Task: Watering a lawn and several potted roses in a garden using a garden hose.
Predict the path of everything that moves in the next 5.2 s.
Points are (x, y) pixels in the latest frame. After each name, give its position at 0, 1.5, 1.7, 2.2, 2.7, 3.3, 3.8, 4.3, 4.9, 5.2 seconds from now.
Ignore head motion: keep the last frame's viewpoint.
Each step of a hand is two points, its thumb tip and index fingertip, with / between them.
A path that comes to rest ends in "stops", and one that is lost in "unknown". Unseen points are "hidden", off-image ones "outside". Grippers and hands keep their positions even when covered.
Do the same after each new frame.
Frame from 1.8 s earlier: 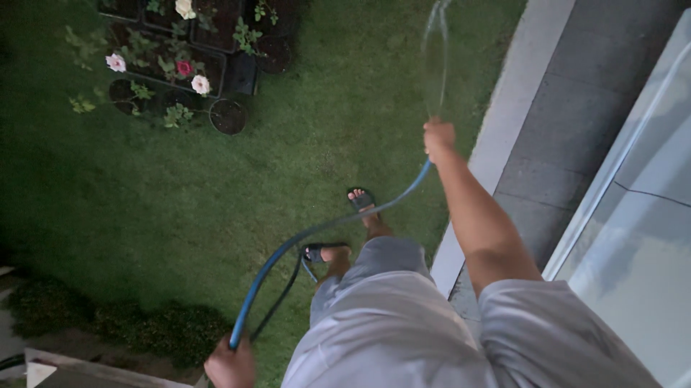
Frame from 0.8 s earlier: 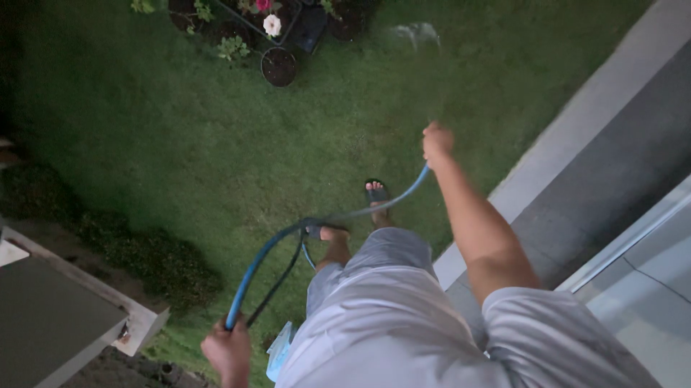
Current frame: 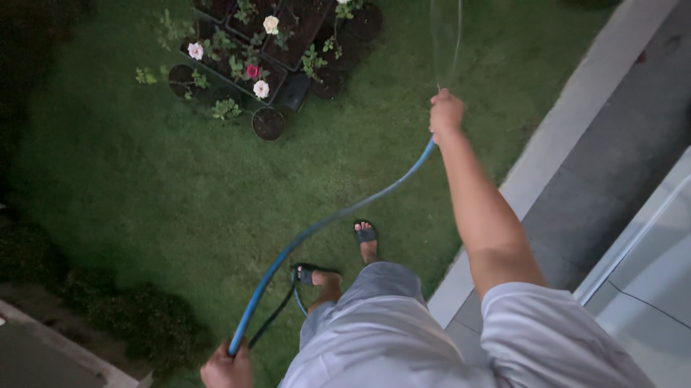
blue garden hose: (318, 225) (339, 227) (320, 233) (255, 308) (189, 370) outside (105, 343) (49, 312) (59, 324) (57, 323)
left hand: (238, 344)/(235, 345) (246, 326)/(244, 334) (242, 336)/(238, 337) outside outside outside outside outside outside outside
right hand: (444, 93)/(431, 100) (492, 129)/(483, 133) (470, 151)/(465, 150) (363, 205)/(358, 210) (201, 220)/(206, 232) (113, 243)/(126, 251) (58, 208)/(70, 217) (11, 180)/(30, 190) (4, 204)/(19, 213) (7, 202)/(20, 211)

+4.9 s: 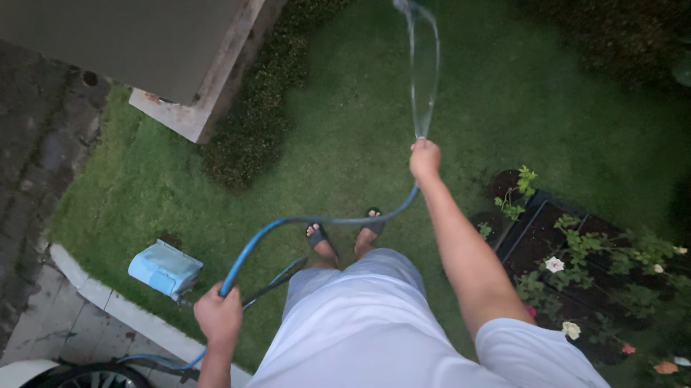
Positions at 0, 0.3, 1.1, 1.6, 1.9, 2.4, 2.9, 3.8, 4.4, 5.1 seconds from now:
blue garden hose: (302, 220) (303, 217) (302, 221) (319, 216) (345, 211) (359, 214) (375, 217) (340, 222) (285, 252) (267, 262)
left hand: (232, 290)/(229, 289) (226, 293)/(225, 292) (222, 286)/(219, 291) (229, 281)/(229, 292) (237, 274)/(229, 284) (250, 264)/(246, 264) (262, 259)/(257, 263) (249, 275)/(245, 279) (222, 324)/(223, 327) (232, 318)/(229, 328)
right hand: (422, 140)/(411, 148) (423, 134)/(411, 141) (411, 149)/(399, 155) (467, 181)/(454, 180) (508, 196)/(493, 195) (512, 195)/(496, 196) (534, 223)/(519, 219) (480, 202)/(465, 204) (391, 159)/(387, 169) (321, 170)/(334, 177)

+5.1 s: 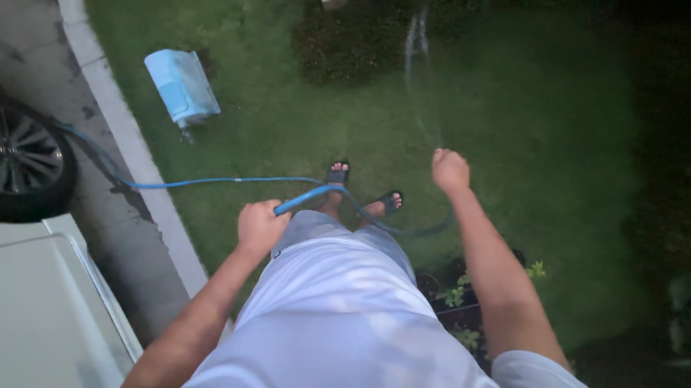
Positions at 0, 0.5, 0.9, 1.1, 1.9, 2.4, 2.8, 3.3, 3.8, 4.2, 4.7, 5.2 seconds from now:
blue garden hose: (340, 191) (348, 181) (352, 188) (360, 180) (369, 161) (354, 166) (341, 164) (329, 167) (342, 175) (318, 193) (310, 221) (348, 221)
left hand: (286, 217)/(277, 223) (281, 209)/(273, 216) (286, 202)/(280, 209) (283, 194)/(278, 202) (287, 165)/(278, 173) (284, 171)/(272, 184) (274, 153)/(257, 171) (273, 158)/(254, 171) (280, 158)/(270, 165) (260, 197)/(246, 208) (222, 232)/(216, 241) (250, 198)/(228, 216)
right hand: (440, 152)/(439, 164) (466, 144)/(462, 158) (465, 161)/(460, 170) (500, 186)/(489, 197) (488, 203)/(476, 201) (450, 204)/(443, 204) (434, 222)/(422, 217) (413, 195)/(400, 196) (420, 240)/(407, 236) (407, 214)/(394, 215) (412, 230)/(399, 228) (416, 281)/(408, 275)

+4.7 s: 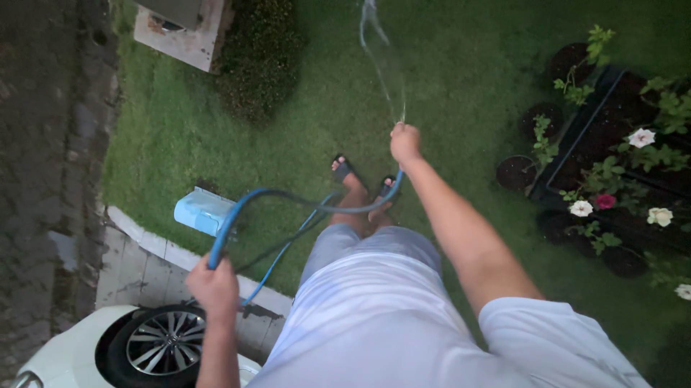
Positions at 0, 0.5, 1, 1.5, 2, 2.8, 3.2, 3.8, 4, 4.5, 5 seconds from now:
blue garden hose: (294, 197) (304, 165) (250, 192) (245, 183) (243, 198) (290, 208) (290, 209) (307, 211) (294, 209) (302, 228) (279, 245)
left hand: (223, 258)/(228, 268) (184, 210)/(185, 237) (145, 213)/(145, 225) (144, 207)/(147, 204) (165, 210)/(159, 222) (215, 239)/(217, 241) (241, 247)/(244, 248) (245, 254)/(247, 258) (233, 256)/(236, 252) (220, 243)/(211, 252) (200, 267)/(198, 279)
right hand: (401, 125)/(392, 136) (453, 160)/(441, 162) (366, 158)/(357, 165) (389, 185)/(376, 188) (338, 178)/(337, 184) (409, 199)/(405, 209) (386, 185)/(384, 193) (429, 201)/(422, 211) (392, 194)/(392, 195) (418, 231)/(403, 240) (366, 216)/(362, 218)

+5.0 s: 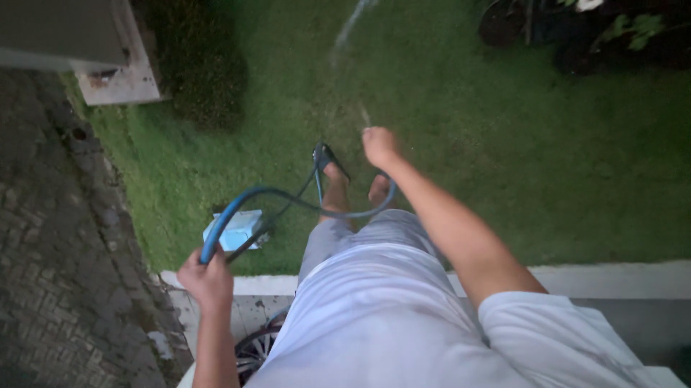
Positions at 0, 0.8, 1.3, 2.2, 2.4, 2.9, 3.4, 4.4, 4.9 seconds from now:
blue garden hose: (289, 197) (249, 222) (239, 231) (316, 208) (311, 220) (310, 227) (324, 225) (337, 227) (372, 242)
left hand: (218, 247)/(221, 259) (186, 273)/(189, 283) (172, 264)/(170, 281) (236, 239)/(226, 254) (241, 245)/(229, 263) (244, 253)/(238, 270) (257, 251)/(249, 269) (262, 250)/(249, 266) (286, 253)/(271, 267)
right hand: (367, 132)/(365, 140) (341, 159)/(345, 168) (308, 178)/(313, 187) (434, 241)/(423, 241) (417, 234)/(406, 235) (404, 242)/(395, 244) (420, 242)/(409, 243) (420, 258)/(414, 258) (443, 292)/(435, 286)

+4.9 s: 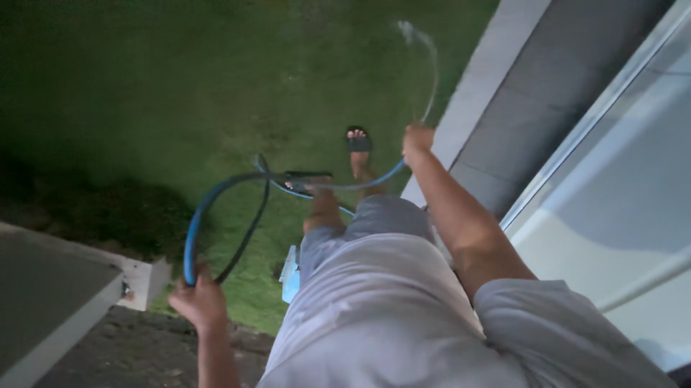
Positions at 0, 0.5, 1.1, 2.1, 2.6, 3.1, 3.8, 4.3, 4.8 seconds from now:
blue garden hose: (275, 177) (290, 180) (289, 226) (335, 285) (341, 267) (335, 294) (333, 292) (325, 273) (311, 246)
left hand: (201, 265)/(207, 285) (209, 252)/(212, 269) (282, 318)/(287, 318) (377, 322)/(385, 319) (376, 320)/(385, 317) (379, 319)/(389, 317) (373, 337)/(382, 337) (342, 338)/(357, 347) (316, 332)/(328, 340)
right hand: (417, 124)/(409, 130) (429, 162)/(433, 161) (371, 83)/(373, 91) (244, 238)/(252, 226) (257, 212)/(255, 198) (245, 267)/(249, 251) (251, 211)/(263, 205) (312, 142)/(321, 151) (355, 89)/(358, 103)

